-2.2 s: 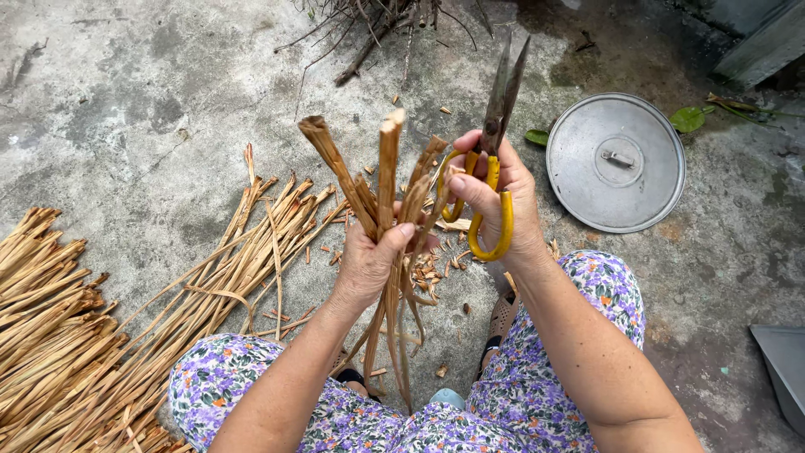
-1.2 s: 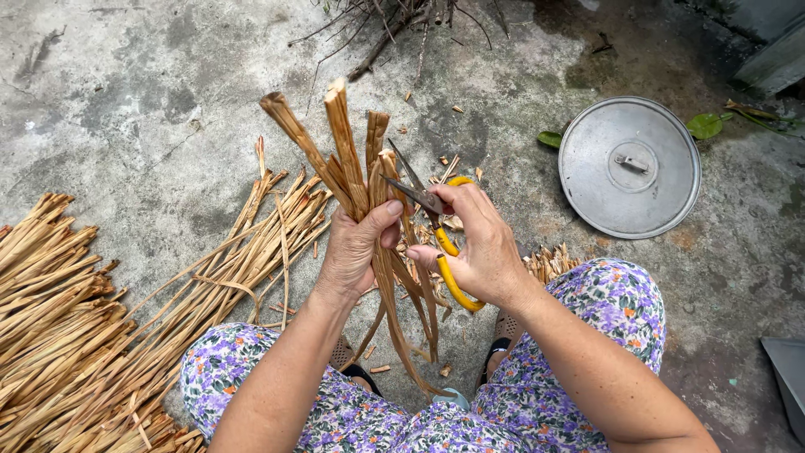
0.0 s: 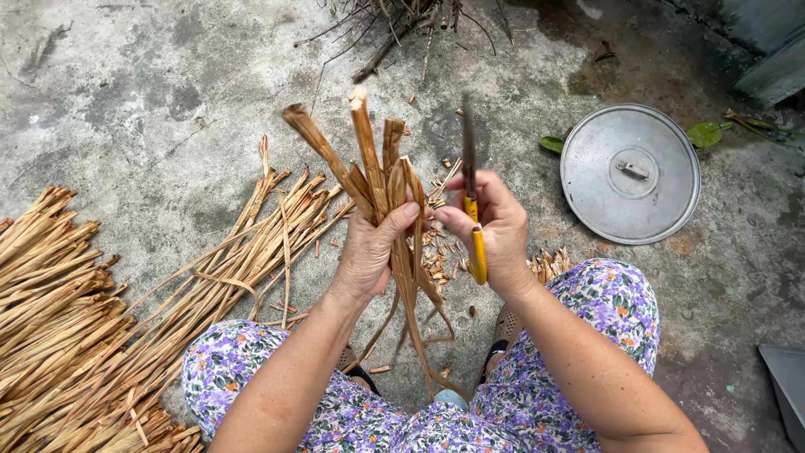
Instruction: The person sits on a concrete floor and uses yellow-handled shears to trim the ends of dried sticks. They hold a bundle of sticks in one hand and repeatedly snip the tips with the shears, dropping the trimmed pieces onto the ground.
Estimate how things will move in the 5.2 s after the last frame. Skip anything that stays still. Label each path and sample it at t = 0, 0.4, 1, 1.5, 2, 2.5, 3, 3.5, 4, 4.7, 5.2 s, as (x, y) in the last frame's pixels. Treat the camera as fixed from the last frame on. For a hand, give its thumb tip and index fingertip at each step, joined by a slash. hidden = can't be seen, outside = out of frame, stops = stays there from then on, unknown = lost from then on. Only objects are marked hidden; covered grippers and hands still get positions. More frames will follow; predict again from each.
yellow-handled shears: (470, 201) (496, 177) (486, 183) (484, 185) (432, 215) (440, 213) (490, 185) (504, 166) (465, 193) (428, 219) (424, 220)
bundle of dried sticks: (390, 233) (421, 245) (387, 232) (406, 241) (384, 233) (389, 237) (420, 243) (415, 249) (400, 242) (388, 236) (389, 238)
left hand: (412, 211)/(413, 202) (450, 267)/(446, 244) (407, 202)/(415, 198) (434, 223)/(435, 216) (402, 200)/(400, 195) (404, 202)/(404, 197) (455, 232)/(443, 218) (422, 218)/(434, 219) (421, 212)/(422, 200) (396, 195)/(394, 192) (394, 196)/(393, 198)
right hand: (433, 213)/(446, 188) (461, 200)/(468, 163) (449, 197)/(460, 169) (445, 201)/(458, 173) (403, 248)/(428, 189) (414, 229)/(427, 203) (449, 199)/(471, 165) (476, 191)/(477, 158) (432, 208)/(445, 172) (398, 256)/(425, 184) (399, 241)/(415, 192)

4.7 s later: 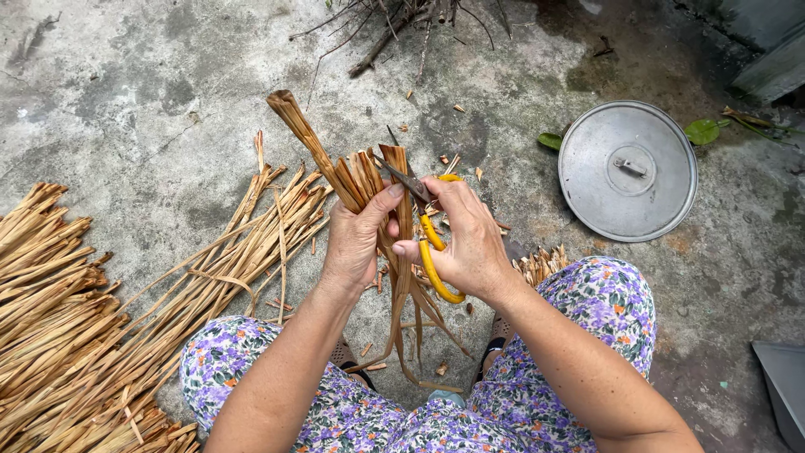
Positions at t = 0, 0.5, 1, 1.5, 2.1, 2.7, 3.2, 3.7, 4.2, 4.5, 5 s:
yellow-handled shears: (428, 216) (424, 217) (469, 191) (495, 157) (543, 140) (464, 187) (463, 206) (457, 212) (469, 204) (437, 220) (430, 218)
bundle of dried sticks: (387, 233) (388, 235) (403, 238) (437, 251) (424, 260) (407, 245) (390, 236) (376, 235) (363, 237) (378, 236) (391, 238)
left hand: (396, 191)/(393, 189) (393, 193)/(392, 195) (418, 201)/(418, 193) (438, 226)/(464, 224) (413, 210)/(449, 221) (424, 212)/(419, 203) (404, 205)/(402, 188) (391, 205)/(390, 190) (381, 201)/(380, 186) (388, 193)/(386, 180) (397, 191)/(392, 181)
right hand: (397, 253)/(425, 181) (398, 238)/(414, 189) (433, 206)/(453, 168) (458, 183)/(469, 149) (522, 169)/(518, 135) (435, 210)/(446, 176) (432, 228)/(443, 177) (431, 245)/(439, 192) (441, 226)/(445, 206) (406, 249)/(427, 200) (401, 241)/(423, 206)

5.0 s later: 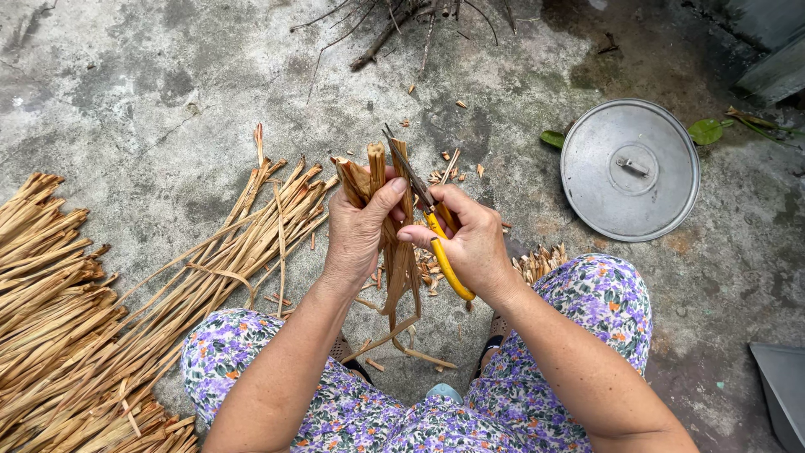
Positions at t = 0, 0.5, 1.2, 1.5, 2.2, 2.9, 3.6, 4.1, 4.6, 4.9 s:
yellow-handled shears: (430, 214) (461, 199) (488, 179) (468, 193) (430, 213) (414, 192) (665, 162) (595, 275) (570, 315) (580, 299)
bundle of dried sticks: (391, 233) (395, 233) (398, 243) (393, 237) (396, 234) (390, 215) (555, 150) outside (593, 375) hidden
left hand: (397, 187)/(393, 176) (406, 184)/(402, 173) (430, 219)/(422, 204) (407, 195)/(407, 185) (396, 187)/(397, 173) (388, 165)/(392, 150) (442, 202)/(442, 195) (386, 199)/(380, 171) (299, 209)/(293, 191) (227, 212)/(214, 200)
right hand: (401, 236)/(423, 202) (425, 209)/(442, 181) (444, 197)/(466, 164) (425, 216)/(445, 162) (400, 231)/(415, 191) (392, 233)/(401, 177) (661, 121)/(694, 102) outside (563, 317)/(585, 310) (612, 321)/(618, 313)

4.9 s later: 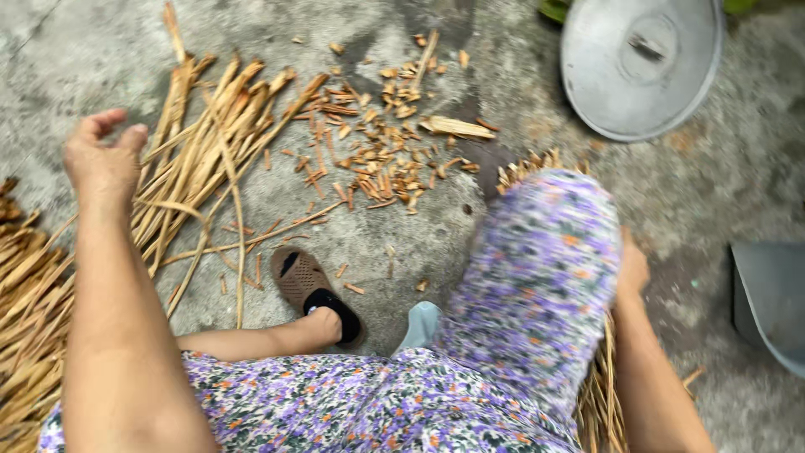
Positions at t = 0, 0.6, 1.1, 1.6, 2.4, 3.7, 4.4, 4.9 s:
yellow-handled shears: (573, 211) (613, 168) (667, 107) (608, 90) (446, 50) outside (440, 72) (431, 125)
bundle of dried sticks: hidden (200, 175) (201, 174) (118, 144) (303, 134) (207, 93) (320, 120) (376, 139)
left hand: (147, 127)/(124, 111) (210, 160)/(183, 120) (243, 163)/(229, 164) (156, 111)/(150, 106) (351, 154)/(341, 99) (233, 67)/(244, 63) (346, 111)/(353, 107) (401, 143)/(400, 85)
right hand: (604, 232)/(610, 223) (700, 185)/(691, 159) (650, 133)/(652, 102) (590, 113)/(588, 77) (402, 91)/(413, 36) (499, 3)/outside (420, 106)/(420, 66) (388, 128)/(400, 75)

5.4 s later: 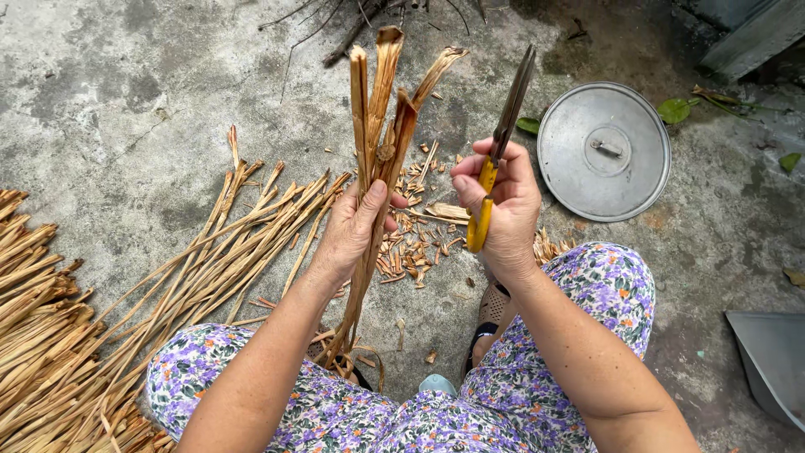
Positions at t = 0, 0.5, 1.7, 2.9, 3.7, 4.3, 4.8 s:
yellow-handled shears: (493, 161) (464, 164) (446, 200) (472, 164) (418, 199) (477, 163) (500, 148)
bundle of dried sticks: (371, 201) (396, 213) (333, 204) (378, 212) (371, 207) (383, 209) (399, 218)
left hand: (382, 186)/(396, 193) (411, 209)/(417, 198) (367, 200)/(359, 185) (409, 207)/(409, 194) (386, 181)/(385, 172) (403, 193)/(405, 179) (414, 199)/(429, 198)
right hand: (458, 178)/(479, 147) (431, 185)/(449, 154) (426, 232)/(431, 199) (436, 185)/(450, 147) (389, 220)/(402, 189) (434, 181)/(456, 149) (459, 174)/(472, 137)

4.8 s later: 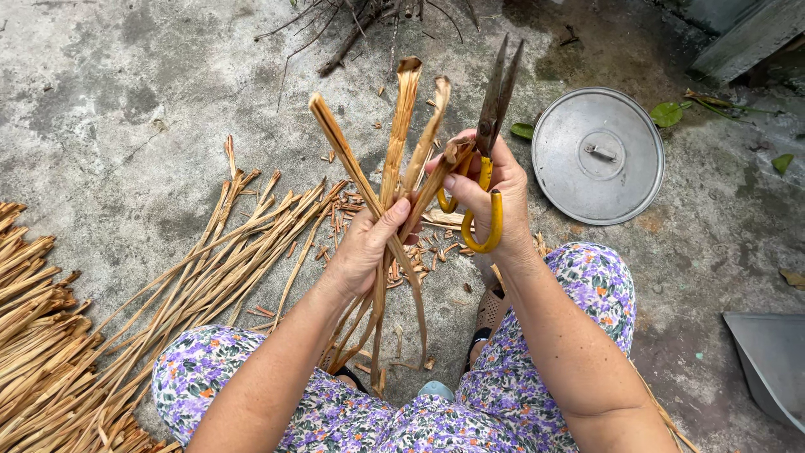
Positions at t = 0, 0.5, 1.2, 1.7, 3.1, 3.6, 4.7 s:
yellow-handled shears: (484, 154) (484, 152) (452, 194) (446, 196) (413, 202) (432, 184) (494, 146)
bundle of dried sticks: (387, 224) (369, 220) (329, 212) (326, 211) (372, 216) (382, 223) (390, 228)
left hand: (403, 205)/(418, 204) (397, 205)/(392, 200) (367, 199)/(363, 195) (361, 196)/(359, 192) (390, 188)/(390, 179) (405, 199)/(410, 193) (428, 237)/(417, 192)
right hand: (445, 180)/(457, 144) (448, 175)/(458, 141) (426, 228)/(437, 170) (425, 222)/(433, 200) (381, 216)/(404, 186) (408, 192)/(415, 183) (455, 169)/(473, 135)

